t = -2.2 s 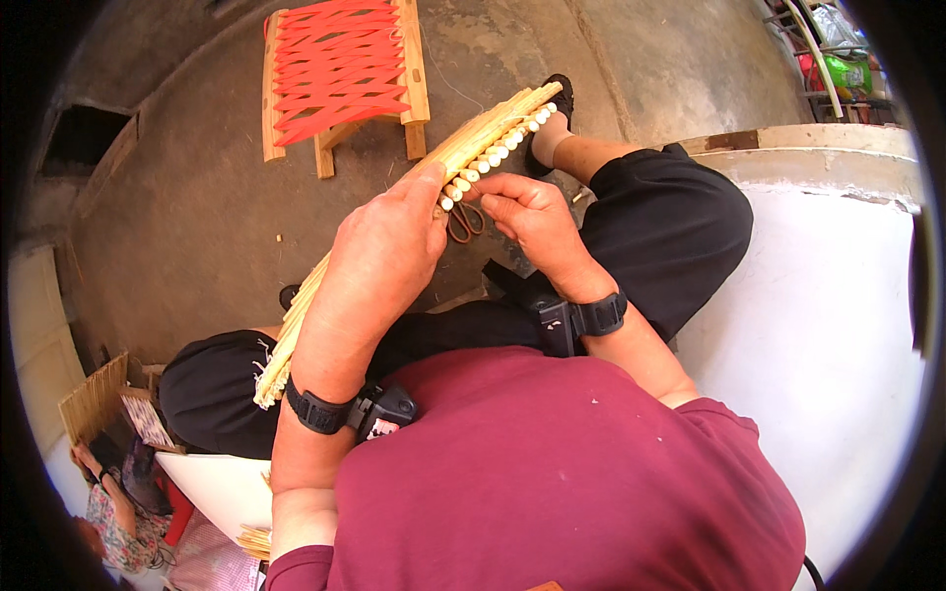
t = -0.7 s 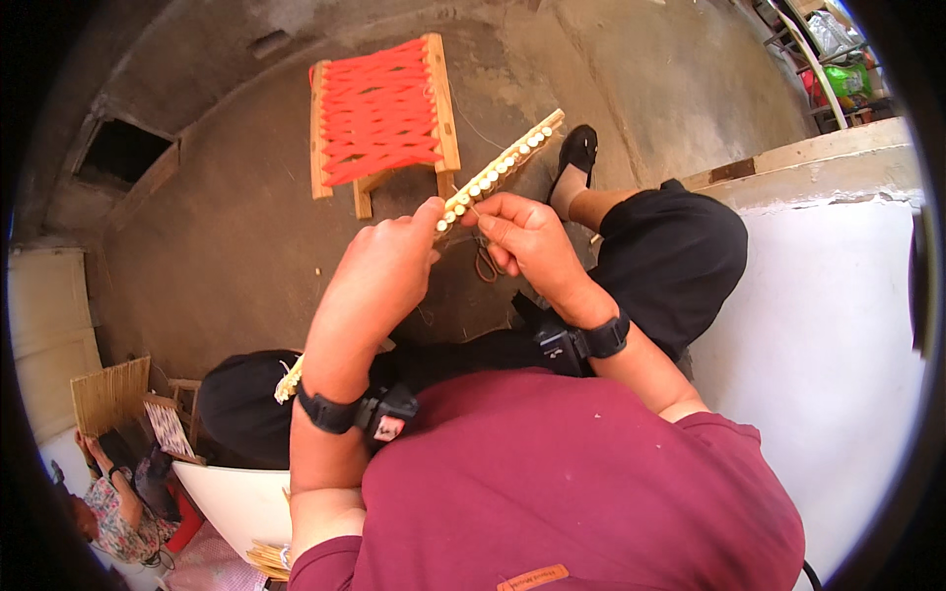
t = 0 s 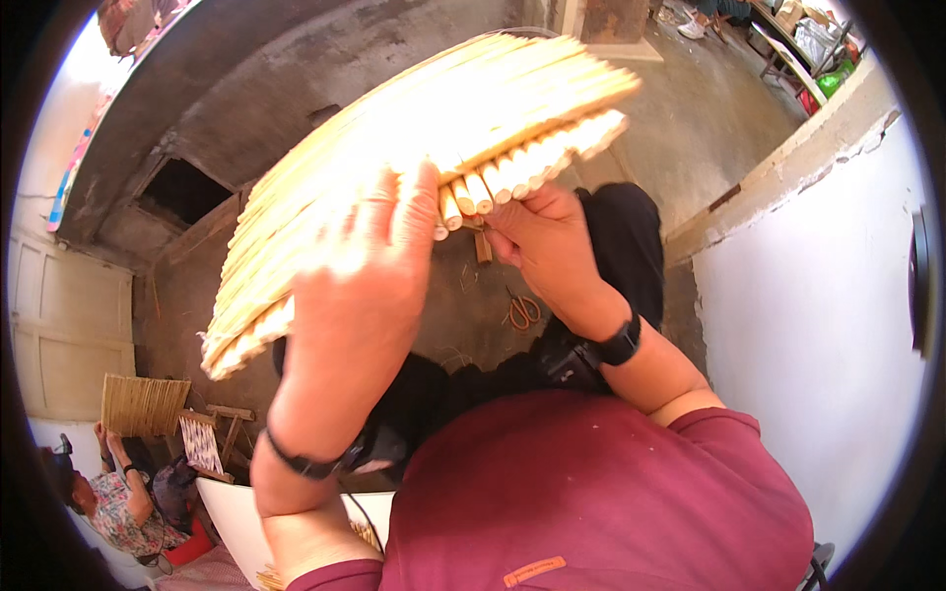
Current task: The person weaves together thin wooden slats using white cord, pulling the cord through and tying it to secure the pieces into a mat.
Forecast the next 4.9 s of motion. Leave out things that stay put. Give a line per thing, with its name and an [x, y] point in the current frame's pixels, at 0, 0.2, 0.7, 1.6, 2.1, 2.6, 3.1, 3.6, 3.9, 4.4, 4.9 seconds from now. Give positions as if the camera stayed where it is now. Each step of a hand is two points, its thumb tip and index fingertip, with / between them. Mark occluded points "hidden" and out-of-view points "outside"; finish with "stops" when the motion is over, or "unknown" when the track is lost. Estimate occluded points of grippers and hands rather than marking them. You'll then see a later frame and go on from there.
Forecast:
wooden slat mat: [392, 148] [414, 216] [435, 212] [418, 209] [432, 210] [434, 204] [436, 208] [435, 209] [428, 214] [417, 214] [419, 211]
white cord: hidden hidden hidden hidden hidden hidden [504, 297] [505, 301] [503, 308] stops
left hand: [400, 232]/[419, 166] [434, 271]/[446, 229] [452, 263]/[464, 223] [438, 252]/[453, 216] [441, 300]/[427, 269] [438, 266]/[450, 232] [446, 255]/[457, 227] [440, 256]/[454, 229] [449, 261]/[452, 232] [447, 262]/[452, 234] [449, 277]/[456, 251]
right hand: [485, 204]/[470, 209] [482, 256]/[475, 263] [490, 257]/[483, 262] [472, 244]/[467, 256] [476, 258]/[470, 266] [481, 248]/[475, 257] [487, 239]/[481, 246] [485, 247]/[475, 242] [494, 212]/[477, 234] [482, 218]/[475, 223] [479, 227]/[469, 222]

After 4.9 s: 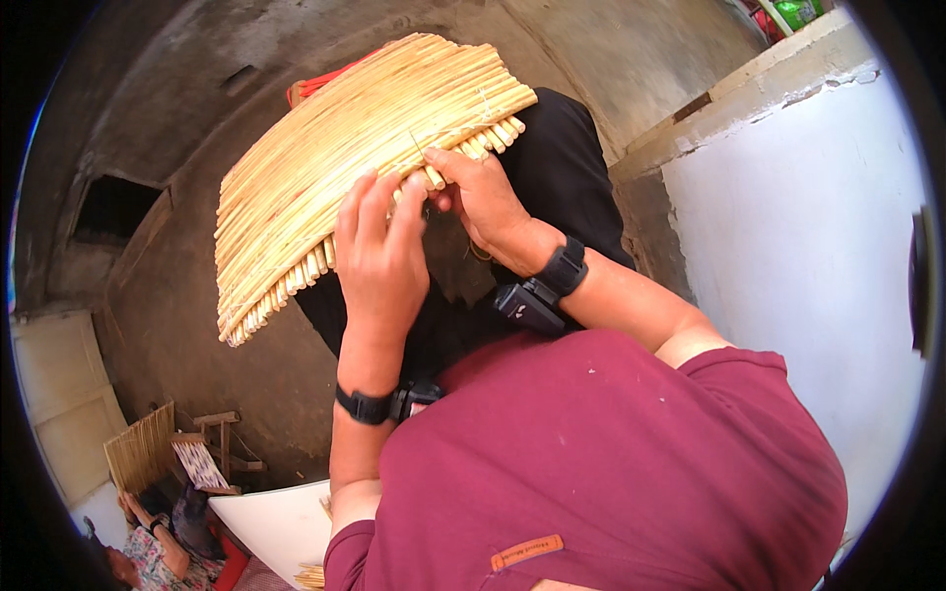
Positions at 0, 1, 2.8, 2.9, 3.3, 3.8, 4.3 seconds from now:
wooden slat mat: [359, 145] [385, 130] [419, 139] [419, 140] [417, 142] [412, 154] [398, 126]
white cord: [471, 248] [425, 218] hidden hidden [348, 178] [344, 178] [355, 224]
metal needle: [415, 143] hidden hidden hidden hidden hidden [418, 183]
left hand: [407, 214]/[411, 182] [336, 190]/[335, 186] [366, 190]/[370, 196] [366, 191]/[370, 197] [361, 199]/[363, 199] [360, 192]/[373, 209] [319, 219]/[325, 228]
right hand: [433, 151]/[419, 148] [481, 249]/[482, 253] [379, 202]/[369, 201] [379, 201]/[369, 201] [367, 204]/[360, 205] [319, 119]/[319, 133] [413, 158]/[410, 172]

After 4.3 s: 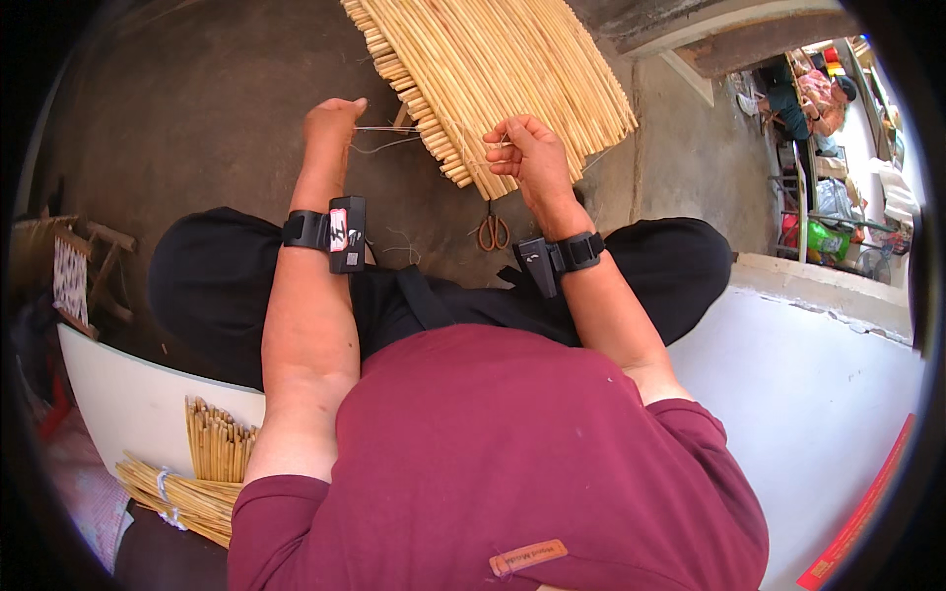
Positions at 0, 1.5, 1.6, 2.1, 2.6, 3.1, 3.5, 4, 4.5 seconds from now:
white cord: [406, 130] [494, 71] [483, 76] [505, 93] [477, 121] [477, 118] [510, 94] [518, 100] [416, 111]
left hand: [367, 98]/[364, 111] [465, 100]/[462, 102] [465, 97]/[462, 103] [557, 57]/[553, 67] [458, 117]/[466, 106] [472, 91]/[476, 102] [533, 50]/[531, 62] [465, 58]/[443, 30] [387, 98]/[390, 97]
right hand: [515, 119]/[502, 129] [540, 60]/[534, 56] [511, 131]/[505, 118] [499, 146]/[484, 123] [494, 86]/[495, 107] [485, 131]/[504, 132] [482, 141]/[499, 138] [558, 112]/[571, 119] [466, 119]/[455, 104]

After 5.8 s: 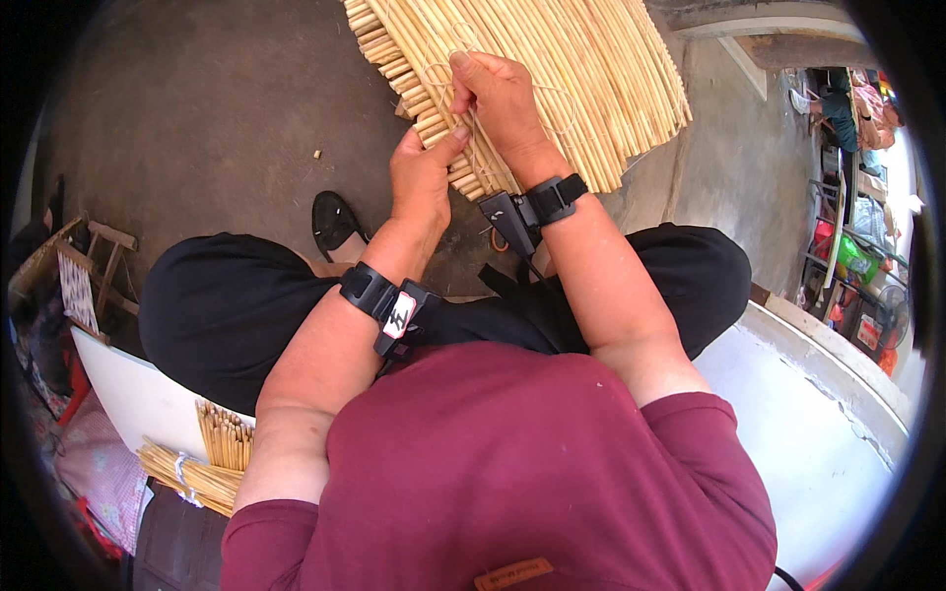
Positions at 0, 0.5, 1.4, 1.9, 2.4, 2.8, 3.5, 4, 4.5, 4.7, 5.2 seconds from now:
wooden slat mat: [520, 62] [510, 59] [548, 71] [548, 71] [548, 71] [519, 69] [505, 75] [507, 77] [506, 77] [504, 73] [501, 70]
white cord: [451, 77] [481, 79] [607, 93] [639, 101] [527, 63] [490, 53] [483, 51] [484, 52] [566, 52] stops
metal needle: hidden [528, 65] hidden hidden hidden [496, 117] [485, 106] [481, 108] hidden hidden hidden
left hand: [460, 129]/[451, 111] [452, 126]/[429, 111] [363, 125]/[349, 161] [538, 9]/[527, 25] [385, 69]/[345, 64] [409, 103]/[422, 117] [452, 121]/[435, 113] stops
right hand: [456, 57]/[460, 97] [561, 24]/[534, 50] [800, 108]/[797, 116] [783, 101]/[782, 98] [625, 50]/[618, 59] [510, 121]/[489, 109] [498, 108]/[472, 96] [499, 107]/[469, 100] [471, 88]/[469, 84] [479, 99]/[476, 88] [476, 109]/[474, 96]

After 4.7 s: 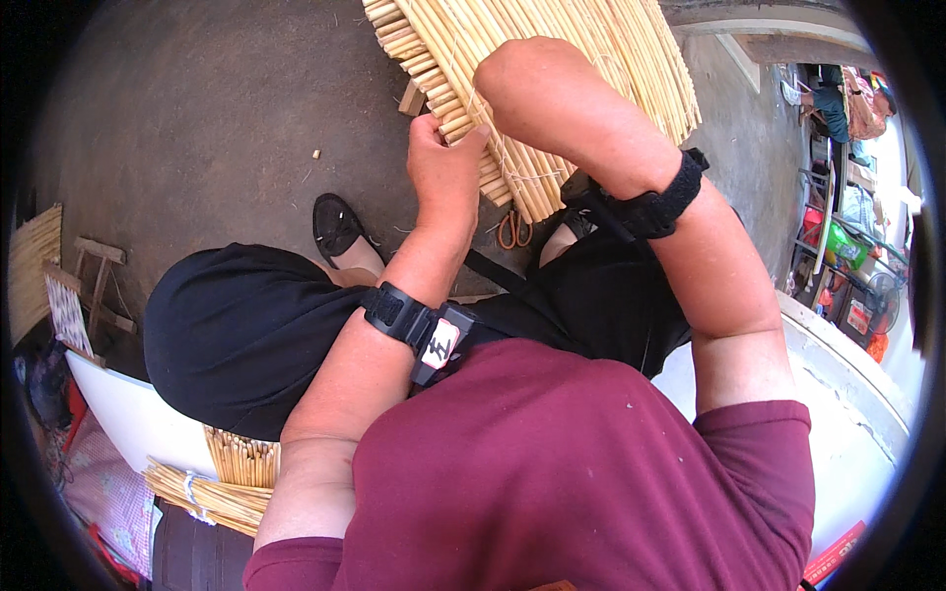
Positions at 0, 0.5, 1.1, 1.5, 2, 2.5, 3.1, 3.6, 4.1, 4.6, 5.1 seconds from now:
wooden slat mat: [532, 77] [530, 73] [535, 78] [536, 77] [533, 71] [669, 30] [827, 180] [737, 112] [546, 63] [492, 54] [483, 45]
white cord: [606, 62] [605, 63] [601, 64] [603, 66] [588, 67] [676, 76] [734, 194] [679, 167] [634, 149] [599, 137] [594, 126]
left hand: [482, 126]/[459, 115] [482, 125]/[461, 114] [478, 125]/[454, 113] [477, 124]/[459, 115] [486, 132]/[469, 122] [620, 165]/[604, 113] [716, 269]/[751, 265] [646, 213]/[680, 190] [440, 144]/[406, 108] [459, 160]/[470, 165] [472, 148]/[476, 156]
right hand: [511, 104]/[507, 92] [504, 113]/[502, 99] [496, 102]/[495, 95] [495, 106]/[492, 99] [491, 115]/[489, 104] [688, 128]/[681, 123] [753, 262]/[757, 263] [710, 205]/[709, 201] [463, 123]/[467, 105] [489, 163]/[491, 159] [478, 170]/[488, 158]

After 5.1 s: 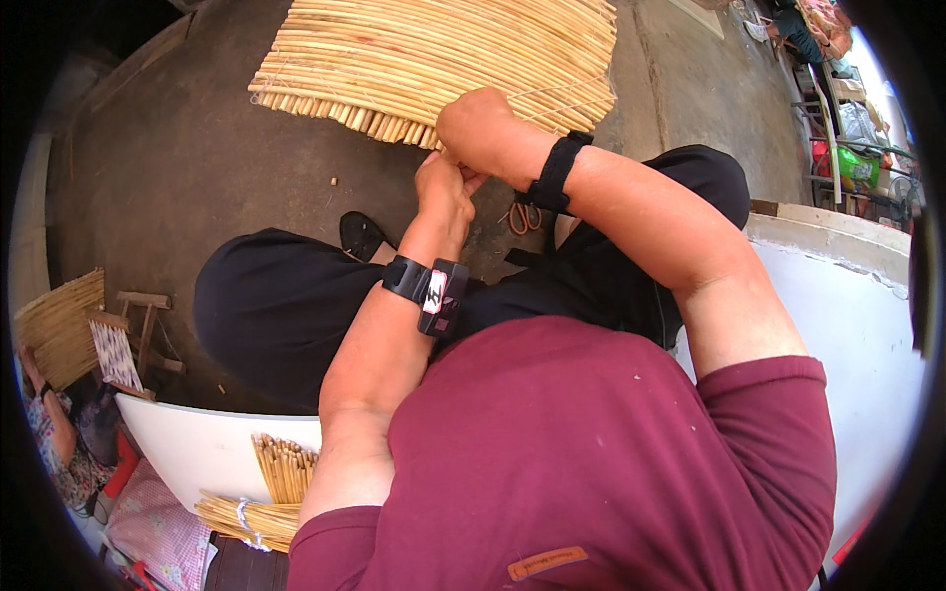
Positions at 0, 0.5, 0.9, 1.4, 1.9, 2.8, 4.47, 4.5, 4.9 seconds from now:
wooden slat mat: [443, 56] [449, 58] [473, 55] [541, 33] [531, 5] [499, 25] stops
white cord: [550, 92] [550, 86] [529, 89] [550, 47] [550, 55] [461, 219] [459, 203] [459, 203] [450, 205]
left hand: [457, 138]/[462, 144] [465, 136]/[473, 137] [441, 115]/[453, 139] [432, 103]/[447, 122] [440, 102]/[452, 112] [457, 179]/[466, 170] [438, 153]/[433, 159] [438, 155]/[431, 162] [444, 159]/[440, 161]
right hand: [464, 151]/[470, 141] [471, 152]/[468, 124] [524, 161]/[525, 154] [496, 131]/[500, 105] [480, 141]/[482, 120] [483, 232]/[480, 232] [473, 243]/[471, 244] [474, 241]/[471, 242] [476, 233]/[474, 238]

